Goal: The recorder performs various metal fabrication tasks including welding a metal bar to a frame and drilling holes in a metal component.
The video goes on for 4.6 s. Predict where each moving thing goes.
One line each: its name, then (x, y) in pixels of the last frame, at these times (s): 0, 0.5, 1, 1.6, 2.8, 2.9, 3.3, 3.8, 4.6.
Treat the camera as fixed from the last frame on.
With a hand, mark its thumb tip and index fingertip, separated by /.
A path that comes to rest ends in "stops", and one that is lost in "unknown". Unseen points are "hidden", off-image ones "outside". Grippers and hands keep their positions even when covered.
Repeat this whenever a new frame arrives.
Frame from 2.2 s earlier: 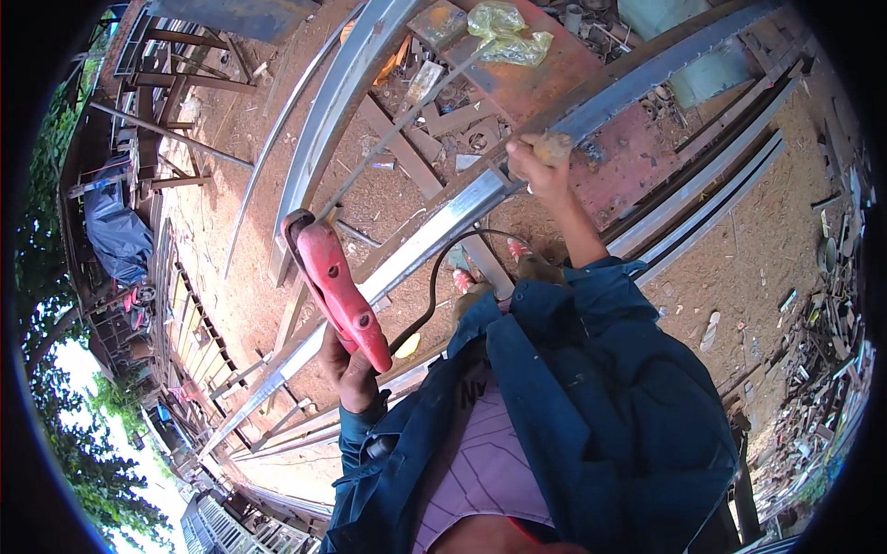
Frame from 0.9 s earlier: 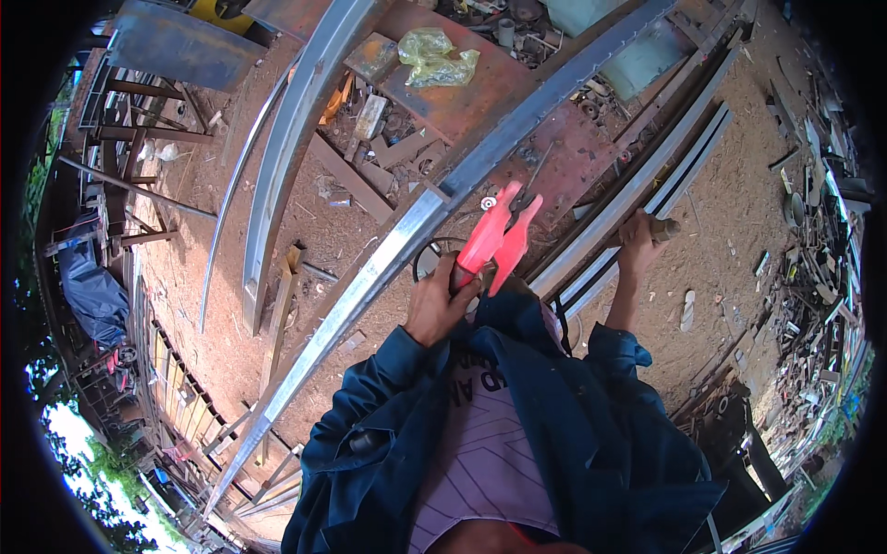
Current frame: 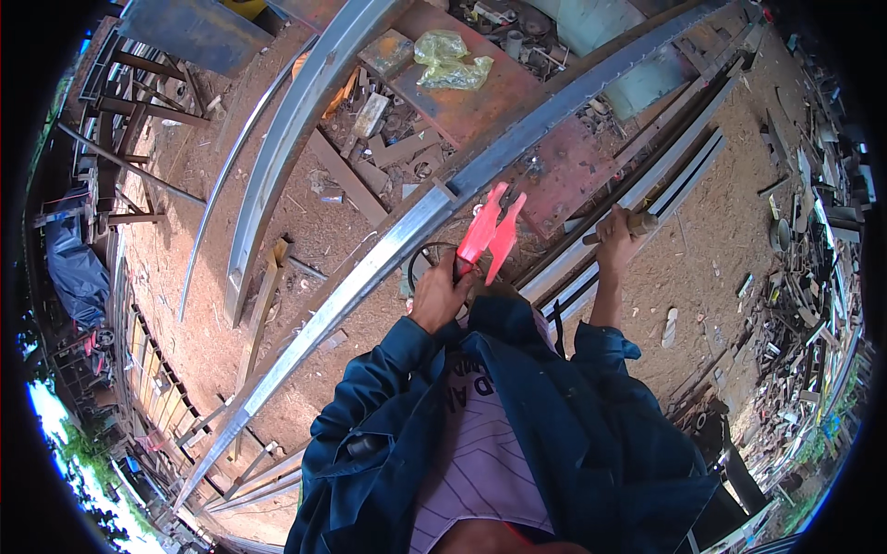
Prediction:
red welding electrode holder: (485, 235) (486, 237) (485, 240) (388, 326) (429, 348) (429, 347) (429, 339) (431, 336) (395, 346)
rusty hammer: (626, 227) (630, 229) (628, 225) (591, 195) (493, 165) stops
left hand: (475, 276)/(457, 260) (475, 277)/(456, 262) (477, 278)/(459, 263) (404, 361)/(387, 340) (428, 389)/(403, 369) (428, 389)/(404, 368) (429, 382)/(402, 360) (430, 379)/(405, 357) (410, 379)/(387, 362)
right hand: (615, 207)/(617, 225) (620, 206)/(621, 226) (615, 204)/(619, 219) (569, 176)/(576, 200) (451, 161)/(468, 178) (449, 161)/(467, 177) (443, 163)/(460, 177) stops

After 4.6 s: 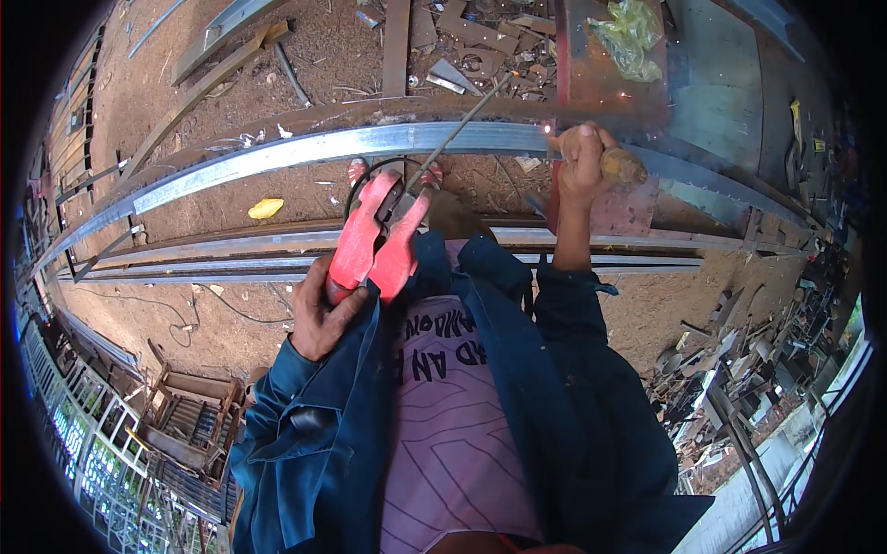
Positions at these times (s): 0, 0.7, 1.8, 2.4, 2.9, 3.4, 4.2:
red welding electrode holder: (369, 244) (393, 249) (436, 185) (556, 249) (630, 256) (622, 333) (609, 289)
rusty hammer: (604, 161) (614, 159) (638, 219) (616, 199) (619, 210) stops
left hand: (365, 293)/(347, 256) (375, 295)/(362, 261) (416, 261)/(411, 223) (511, 297)/(511, 265) (582, 300)/(592, 275) (455, 181)/(468, 144) (373, 161)/(361, 124)
right hand: (582, 126)/(578, 151) (593, 125)/(589, 149) (627, 197)/(623, 212) (601, 205)/(602, 211) (536, 292)/(573, 256) (591, 346)/(601, 318) (615, 327)/(586, 322)

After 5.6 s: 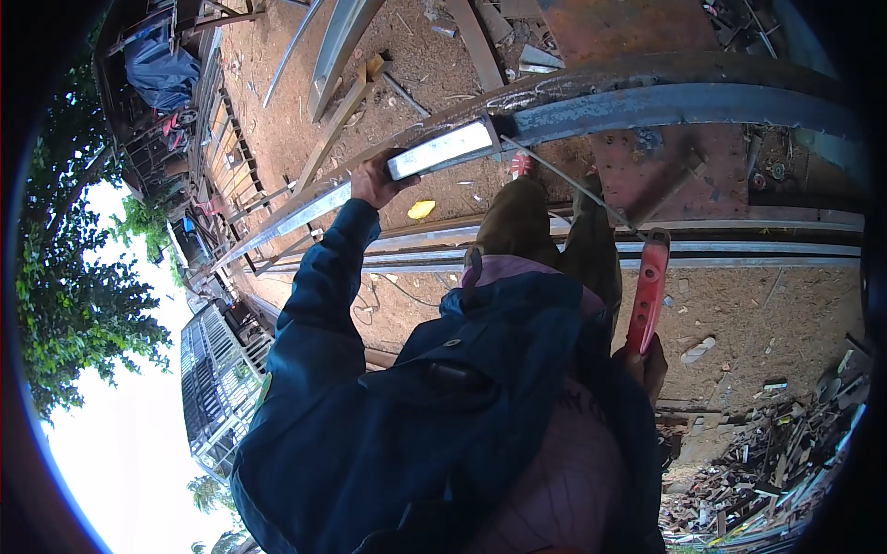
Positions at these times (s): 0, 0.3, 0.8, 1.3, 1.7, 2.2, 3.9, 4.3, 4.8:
red welding electrode holder: (647, 296) (647, 291) (653, 290) (678, 276) (687, 266) (735, 285) (717, 300) (635, 325) (645, 330)
left hand: (418, 181)/(405, 154) (419, 180)/(405, 153) (417, 180)/(404, 152) (418, 180)/(405, 152) (418, 181)/(405, 150) (419, 182)/(406, 148) (422, 180)/(409, 150) (435, 174)/(421, 145) (443, 174)/(424, 144)
right hand: (637, 351)/(634, 335) (635, 348)/(635, 323) (645, 348)/(640, 327) (678, 330)/(668, 322) (685, 325)/(676, 312) (715, 342)/(699, 318) (692, 355)/(669, 322) (582, 363)/(599, 327) (640, 369)/(602, 347)

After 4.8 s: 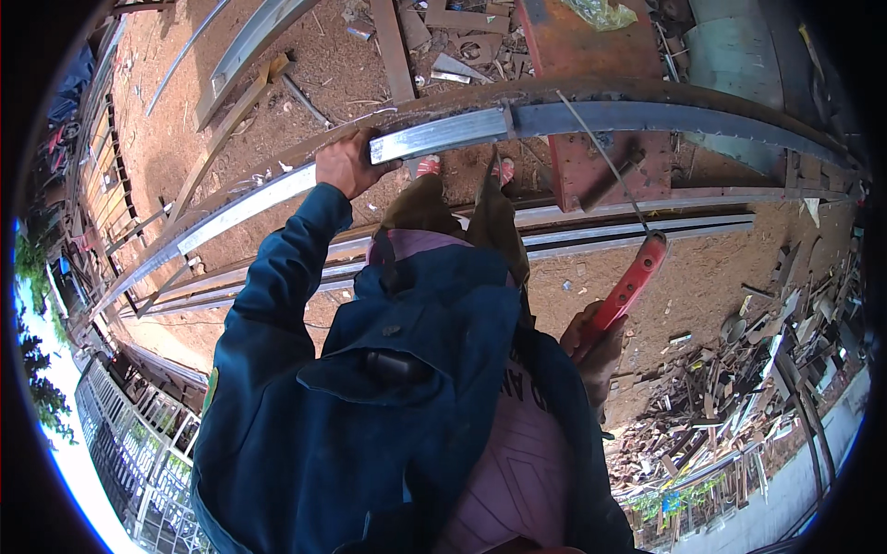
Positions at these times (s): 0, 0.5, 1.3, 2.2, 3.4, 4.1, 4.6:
red welding electrode holder: (626, 288) (611, 271) (601, 262) (608, 268) (621, 363) (511, 316) (560, 310)
short galvanized square tube: (349, 158) (334, 165) (329, 165) (330, 166) (355, 158) (347, 133) (323, 122)
left hand: (400, 167)/(375, 136) (381, 171)/(357, 140) (378, 173)/(355, 140) (378, 173)/(354, 141) (397, 163)/(375, 136) (383, 145)/(358, 113) (359, 132)/(339, 99)
right hand: (631, 319)/(589, 312) (634, 286)/(596, 305) (627, 279)/(590, 296) (633, 291)/(592, 307) (590, 345)/(587, 351) (511, 304)/(506, 312) (487, 300)/(485, 304)

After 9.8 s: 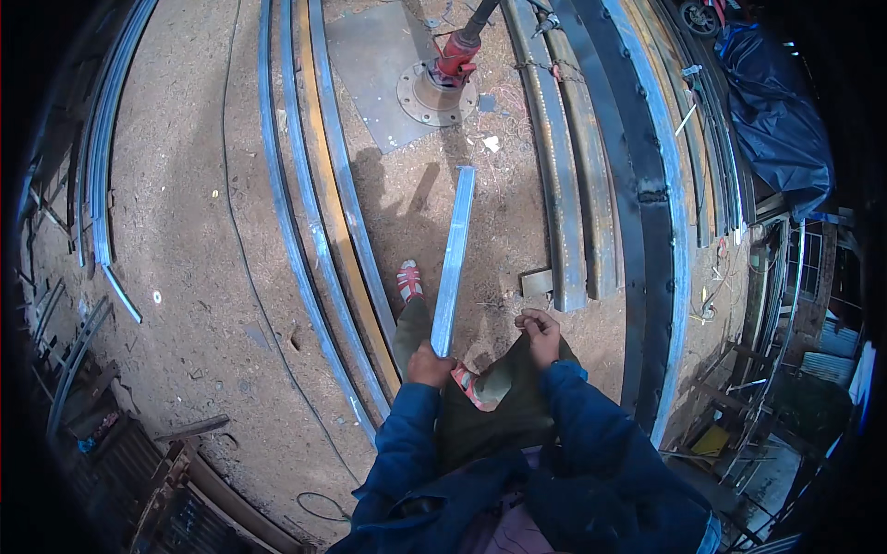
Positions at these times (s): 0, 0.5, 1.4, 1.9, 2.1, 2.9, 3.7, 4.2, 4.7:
short galvanized square tube: (439, 339) (480, 279) (578, 117) (614, 91) (632, 84) (669, 61) (669, 47) (672, 33) (658, 4)
large electric drill: (543, 17) (543, 17) (543, 17) (543, 17) (543, 17) (543, 17) (543, 17) (543, 17) (562, 23)
left hand: (449, 363)/(433, 355) (484, 314)/(468, 310) (605, 136)/(587, 131) (648, 104)/(629, 103) (663, 89)/(645, 92) (691, 63)/(686, 70) (684, 40)/(686, 52) (686, 15)/(687, 27) outside
right hand: (527, 321)/(522, 313) (533, 260)/(529, 257) (625, 151)/(619, 151) (665, 133)/(659, 134) (694, 145)/(690, 148) (683, 40)/(679, 40) outside (581, 11)/(576, 14) (578, 1)/(577, 2)

